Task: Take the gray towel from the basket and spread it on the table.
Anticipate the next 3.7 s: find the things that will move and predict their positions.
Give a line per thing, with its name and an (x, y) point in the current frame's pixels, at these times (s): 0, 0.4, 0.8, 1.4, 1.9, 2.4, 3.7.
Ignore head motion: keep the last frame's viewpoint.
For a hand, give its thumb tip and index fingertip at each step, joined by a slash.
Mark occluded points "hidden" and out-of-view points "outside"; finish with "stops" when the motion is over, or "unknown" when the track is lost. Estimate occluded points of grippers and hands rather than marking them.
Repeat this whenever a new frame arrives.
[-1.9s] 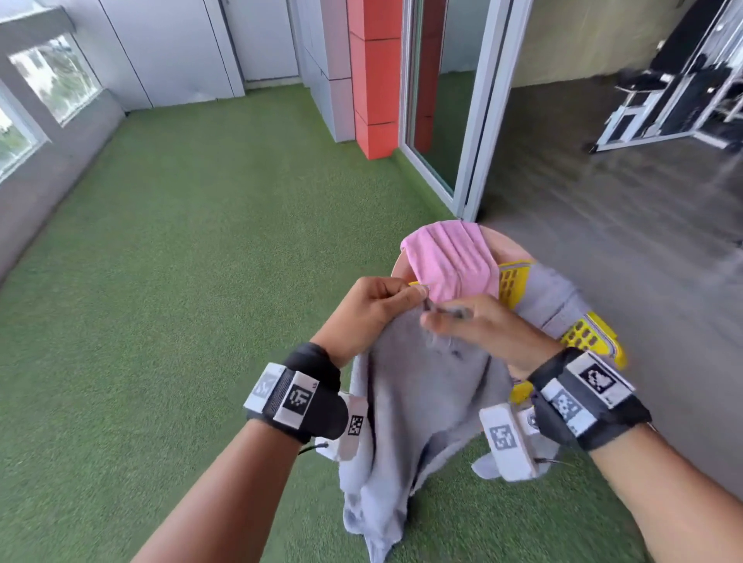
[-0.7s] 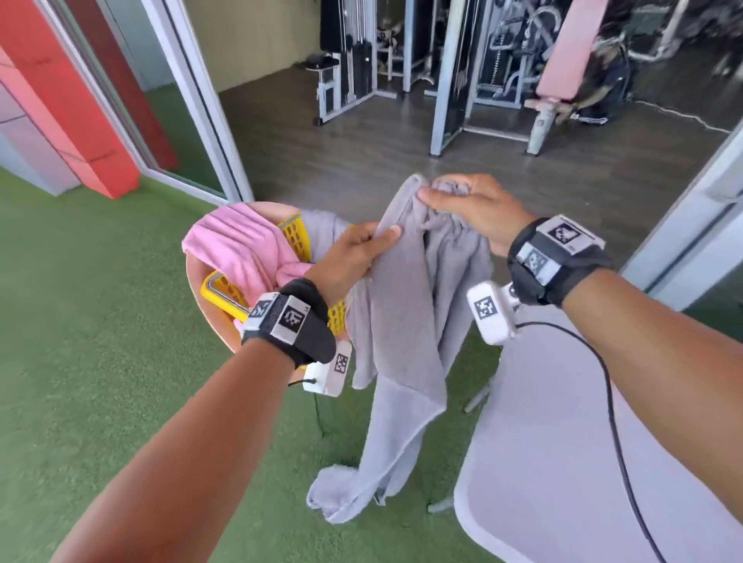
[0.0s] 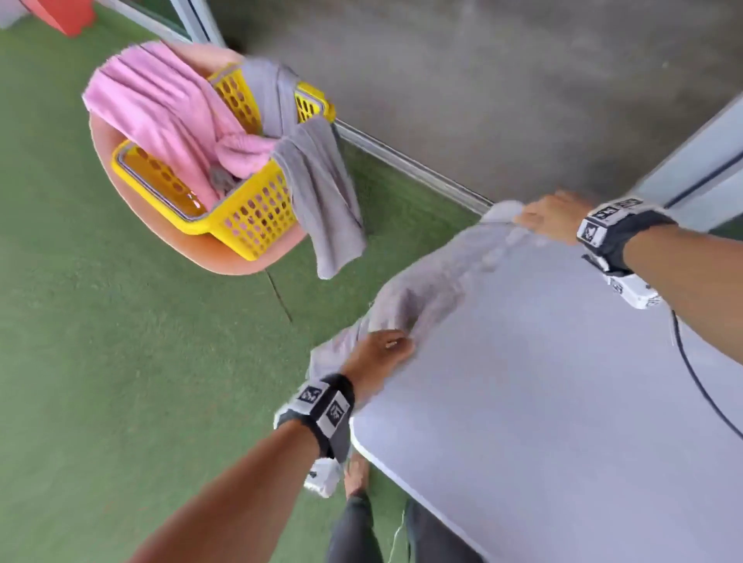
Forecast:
large gray towel: (406, 302) (491, 358) (484, 369) (522, 394) (647, 480) (683, 481) (719, 526)
left hand: (411, 346)/(404, 359) (564, 491)/(582, 447) (498, 512)/(545, 440) outside outside outside outside
right hand: (512, 218)/(526, 230) (652, 355)/(670, 331) (570, 396)/(603, 349) outside outside outside outside

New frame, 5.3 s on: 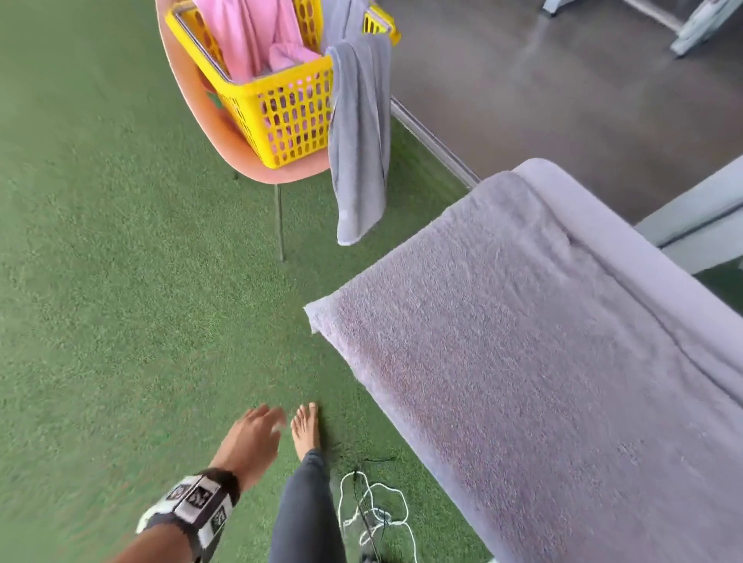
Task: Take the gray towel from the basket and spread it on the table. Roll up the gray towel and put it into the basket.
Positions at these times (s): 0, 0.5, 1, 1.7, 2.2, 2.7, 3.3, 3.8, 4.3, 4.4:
large gray towel: (563, 400) (563, 400) (563, 400) (563, 400) (563, 400) (622, 469) (644, 478) (666, 434) (636, 439) (617, 430)

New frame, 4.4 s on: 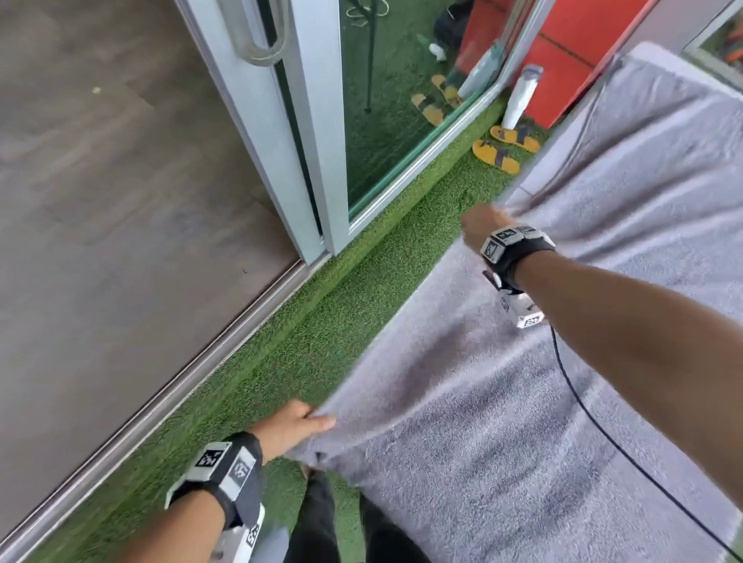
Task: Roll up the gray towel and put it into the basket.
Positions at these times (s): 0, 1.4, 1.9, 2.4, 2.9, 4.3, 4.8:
large gray towel: (586, 337) (649, 248) stops

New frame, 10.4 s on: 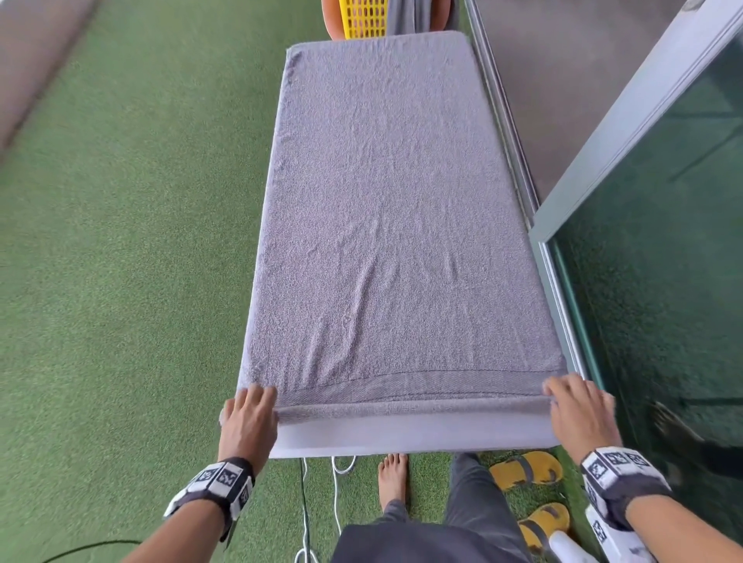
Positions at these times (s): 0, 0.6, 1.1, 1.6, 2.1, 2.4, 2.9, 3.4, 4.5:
large gray towel: (392, 221) (392, 220) (393, 215) (394, 211) (393, 208) (396, 204) (396, 202) (395, 191) (395, 250)
left hand: (270, 423)/(273, 410) (274, 419)/(282, 418) (278, 416)/(288, 395) (278, 392)/(284, 379) (281, 397)/(292, 385) (280, 375)/(286, 363) (290, 377)/(296, 374) (287, 365)/(299, 348) (284, 433)/(292, 416)
right hand: (560, 418)/(548, 406) (540, 413)/(536, 411) (540, 412)/(529, 394) (537, 390)/(532, 383) (536, 391)/(525, 377) (540, 379)/(530, 370) (526, 363)/(520, 363) (531, 361)/(518, 341) (542, 421)/(536, 421)

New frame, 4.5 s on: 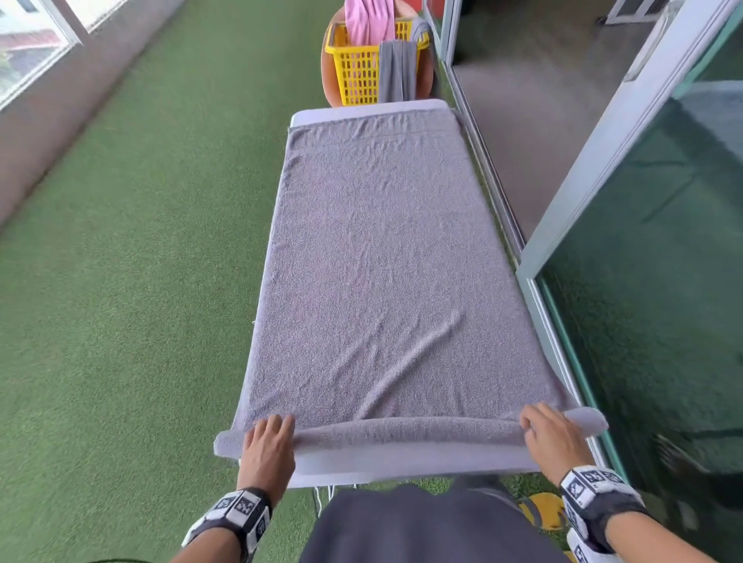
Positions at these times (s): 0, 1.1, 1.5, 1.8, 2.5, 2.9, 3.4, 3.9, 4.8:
large gray towel: (389, 279) (390, 274) (387, 274) (388, 282) (386, 280) (387, 286) (388, 291) (390, 302) (387, 326)
left hand: (284, 458)/(292, 440) (286, 450)/(297, 422) (273, 423)/(288, 401) (293, 470)/(298, 434) (286, 425)/(295, 396) (292, 423)/(302, 399) (327, 428)/(312, 392) (328, 469)/(318, 422) (254, 486)/(268, 468)
right hand: (534, 440)/(527, 437) (516, 435)/(506, 410) (531, 417)/(513, 395) (518, 460)/(511, 438) (508, 402)/(506, 378) (516, 412)/(511, 390) (507, 411)/(510, 382) (513, 444)/(516, 406) (483, 438)/(470, 405)

